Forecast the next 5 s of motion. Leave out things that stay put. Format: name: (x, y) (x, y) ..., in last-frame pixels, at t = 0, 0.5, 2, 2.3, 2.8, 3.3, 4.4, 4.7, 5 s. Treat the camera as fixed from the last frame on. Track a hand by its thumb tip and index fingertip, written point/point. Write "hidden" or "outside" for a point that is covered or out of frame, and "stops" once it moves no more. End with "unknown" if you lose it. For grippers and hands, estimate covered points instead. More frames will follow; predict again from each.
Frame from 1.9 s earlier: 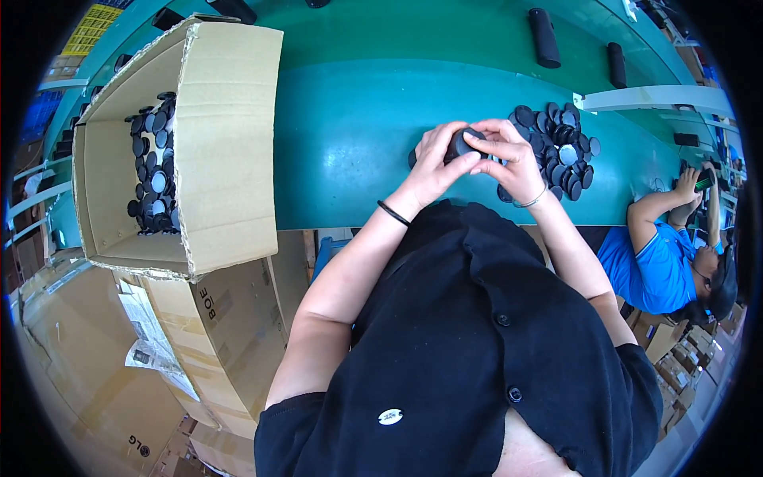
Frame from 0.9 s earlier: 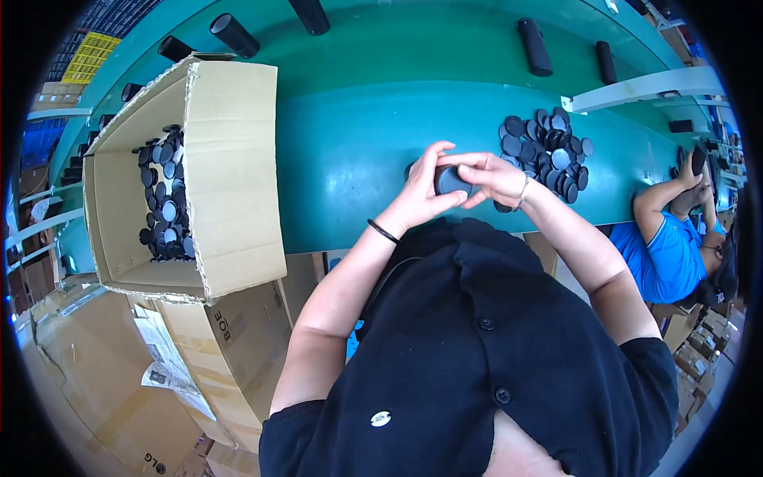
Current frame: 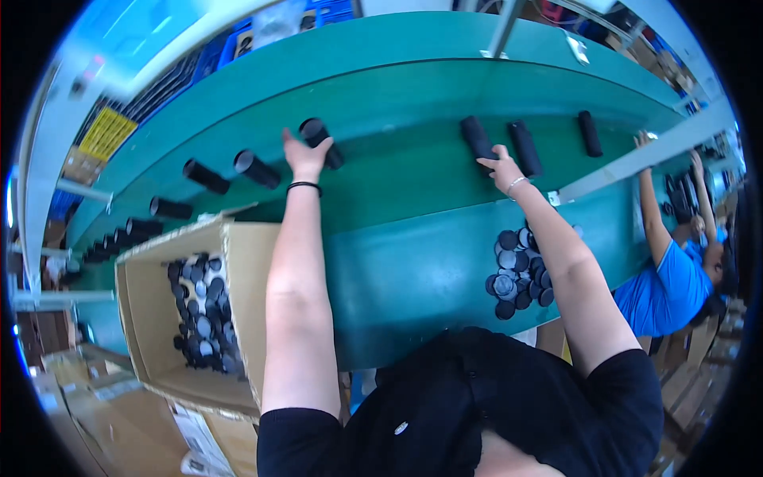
black cylindrical tube: (477, 141) (548, 159) stops
black cylindrical tube: (321, 143) (410, 222) (455, 316) (451, 319) stops
round black cap: (488, 161) (505, 166) hidden hidden hidden hidden hidden hidden hidden
round black cap: hidden (507, 234) (462, 287) (466, 289) (467, 287) (469, 290) (471, 291) (466, 305) (460, 306)
left hand: (323, 139)/(289, 130) (413, 220)/(391, 192) (468, 302)/(454, 267) (471, 303)/(455, 269) (475, 302)/(458, 271) (475, 302)/(460, 275) (475, 305)/(459, 273) (464, 310)/(448, 274) (471, 319)/(452, 265)
right hand: (496, 173)/(482, 158) (515, 241)/(513, 219) (463, 305)/(455, 278) (470, 306)/(460, 279) (471, 304)/(462, 280) (475, 305)/(462, 283) (472, 307)/(460, 289) (468, 295)/(455, 285) (461, 303)/(449, 291)

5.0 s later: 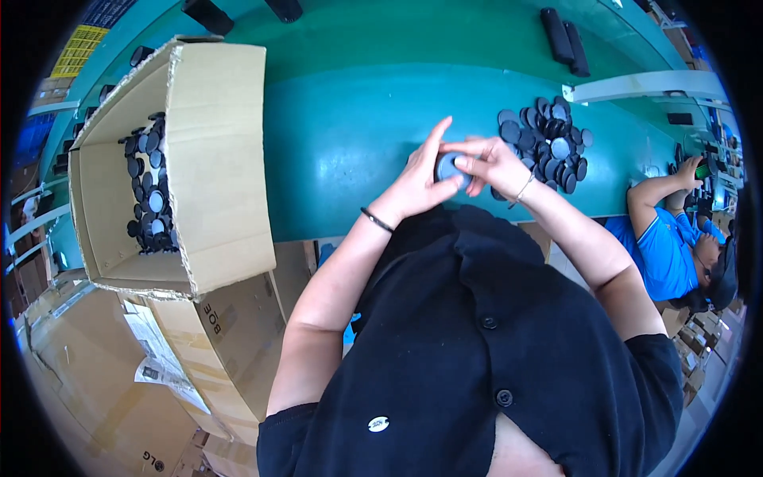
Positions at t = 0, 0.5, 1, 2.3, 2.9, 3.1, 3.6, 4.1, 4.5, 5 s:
black cylindrical tube: (446, 169) (452, 176) (480, 33) (581, 57) stops
black cylindrical tube: (284, 8) (284, 8) (284, 8) (465, 153) (473, 171) (468, 176) (463, 170) (458, 182) (446, 186) (442, 187)
round black cap: (454, 171) (454, 175) (490, 70) hidden hidden hidden hidden hidden hidden hidden
round black cap: hidden hidden hidden (496, 131) (463, 146) (466, 150) (457, 152) (469, 160) stops
left hand: (467, 189)/(449, 120) (466, 197)/(455, 136) (337, 25)/(306, 18) (448, 163)/(437, 123) (455, 187)/(453, 142) (454, 191)/(454, 145) (461, 181)/(449, 136) (474, 185)/(463, 139) stops
right hand: (457, 166)/(442, 153) (463, 166)/(444, 153) (503, 75)/(475, 52) (502, 133)/(506, 124) (477, 132)/(451, 135) (476, 139)/(451, 136) (463, 172)/(454, 141) (476, 182)/(463, 153) stops

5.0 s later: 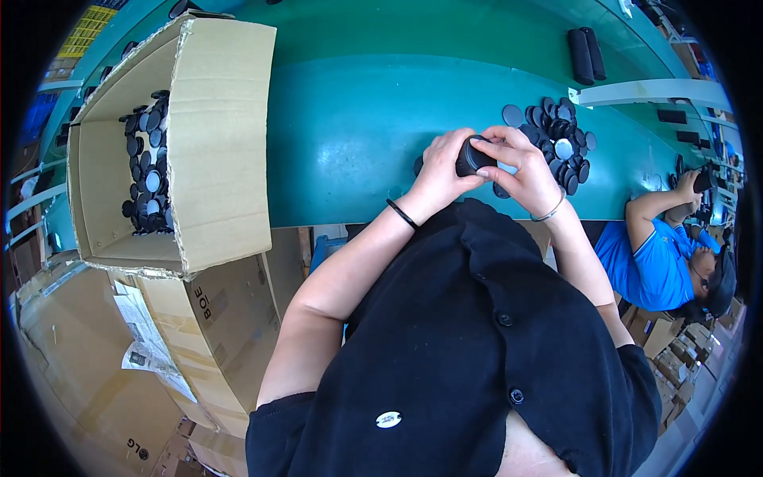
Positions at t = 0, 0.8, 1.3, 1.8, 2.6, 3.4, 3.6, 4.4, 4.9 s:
black cylindrical tube: (457, 161) (457, 166) (464, 160) (464, 161) (461, 163) (476, 166) (483, 149) outside (590, 36)
black cylindrical tube: outside outside outside outside outside outside outside outside (443, 63)
round black cap: (479, 153) (481, 168) (485, 160) (488, 156) (483, 163) (461, 179) (453, 168) (523, 52) hidden
left hand: (484, 177)/(473, 135) (483, 174)/(473, 143) (491, 185)/(477, 137) (492, 188)/(480, 139) (488, 185)/(478, 141) (473, 189)/(458, 133) (467, 184)/(453, 128) outside (424, 94)/(410, 54)
right hand: (485, 174)/(474, 145) (491, 178)/(480, 151) (486, 179)/(478, 140) (497, 180)/(488, 143) (487, 187)/(477, 157) (463, 169)/(448, 151) (456, 162)/(439, 144) (521, 64)/(514, 45) (509, 134)/(506, 108)

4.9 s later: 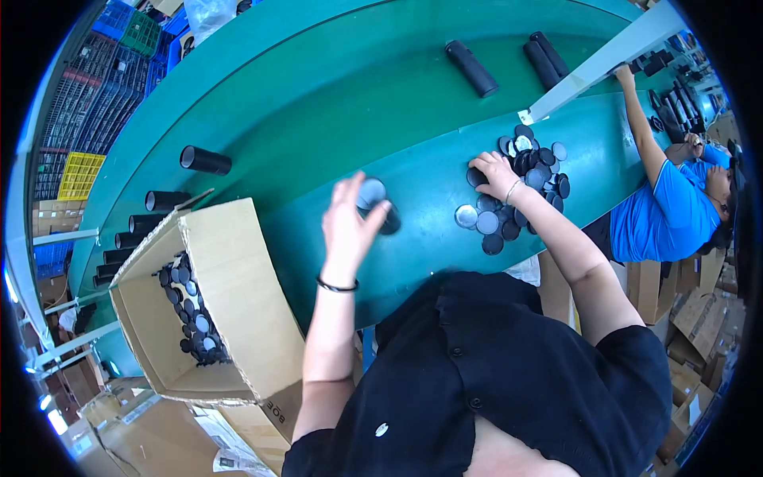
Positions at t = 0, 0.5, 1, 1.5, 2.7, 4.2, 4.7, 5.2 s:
black cylindrical tube: (377, 205) (422, 269) (415, 270) (420, 276) (419, 275) (409, 171) (498, 86) (498, 86)
black cylindrical tube: (205, 160) (205, 160) (205, 160) (205, 160) (205, 160) (205, 160) (244, 137) (391, 247)
round black cap: (478, 176) (461, 216) (435, 239) (432, 252) (437, 252) (438, 172) (476, 97) (476, 97)
left hand: (386, 208)/(361, 176) (443, 254)/(422, 224) (442, 251)/(418, 222) (455, 254)/(427, 220) (459, 259)/(435, 229) (327, 148)/(291, 137) (249, 123)/(226, 115) (406, 243)/(401, 211)
right hand: (482, 185)/(469, 163) (484, 201)/(445, 185) (448, 242)/(430, 208) (455, 255)/(431, 235) (457, 255)/(434, 242) (443, 172)/(422, 157) (474, 137)/(457, 122) (469, 224)/(456, 197)

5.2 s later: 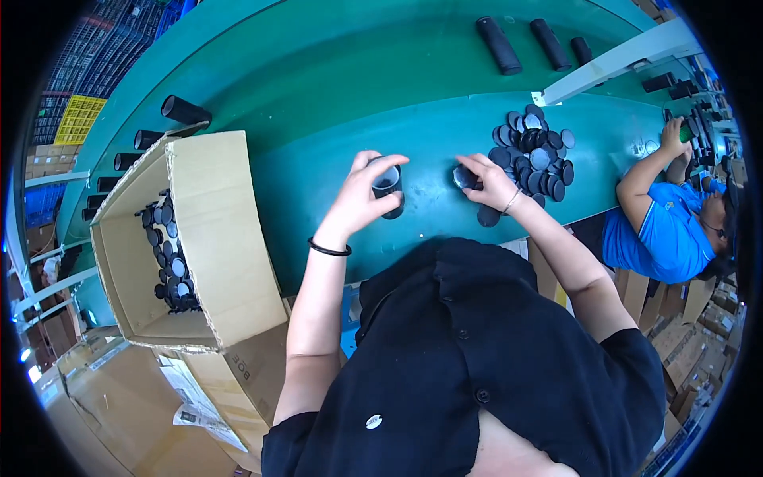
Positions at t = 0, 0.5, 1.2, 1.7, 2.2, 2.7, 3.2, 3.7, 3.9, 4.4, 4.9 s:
black cylindrical tube: (386, 188) (409, 208) (414, 213) (409, 214) (414, 207) (410, 208) (412, 209) (409, 209) (407, 221) (407, 212) (419, 84)
round black cap: (465, 178) (438, 167) (438, 178) (431, 181) (433, 187) (431, 187) (431, 188) (428, 189) (428, 210) (422, 205) (444, 104)
left hand: (401, 195)/(400, 161) (422, 198)/(415, 162) (441, 210)/(429, 174) (435, 208)/(421, 172) (447, 209)/(430, 169) (445, 207)/(431, 169) (447, 210)/(433, 173) (440, 210)/(428, 170) (438, 215)/(423, 174) (436, 214)/(411, 176) (313, 79)/(273, 67)
right hand: (468, 192)/(458, 162) (443, 178)/(438, 149) (438, 169)/(436, 166) (436, 181)/(424, 158) (440, 196)/(423, 168) (436, 203)/(420, 174) (440, 206)/(422, 179) (432, 212)/(421, 178) (441, 193)/(426, 178) (423, 197)/(411, 189) (445, 110)/(430, 91)

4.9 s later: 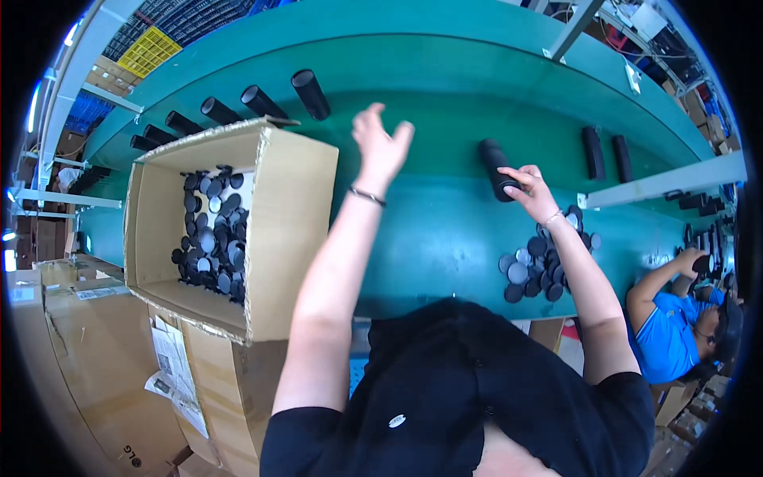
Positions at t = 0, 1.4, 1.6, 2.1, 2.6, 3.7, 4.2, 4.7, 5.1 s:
black cylindrical tube: (498, 169) (549, 160) stops
black cylindrical tube: (310, 94) (461, 257) (474, 279) (471, 284) (470, 274) (467, 280) stops
round black cap: hidden (505, 228) (490, 228) (485, 256) (474, 260) (482, 263) (486, 263) (489, 262) (493, 262)
left hand: (409, 129)/(376, 102) (466, 260)/(458, 227) (474, 283)/(479, 246) (473, 292)/(479, 256) (476, 277)/(469, 243) (494, 293)/(479, 247) (497, 303)/(481, 245) (492, 283)/(481, 242) (493, 281)/(484, 246)
right hand: (506, 195)/(499, 174) (496, 237)/(511, 217) (484, 237)/(494, 215) (504, 248)/(483, 240) (471, 270)/(473, 244) (479, 281)/(477, 254) (484, 285)/(481, 257) (487, 278)/(488, 251) (491, 278)/(489, 250)

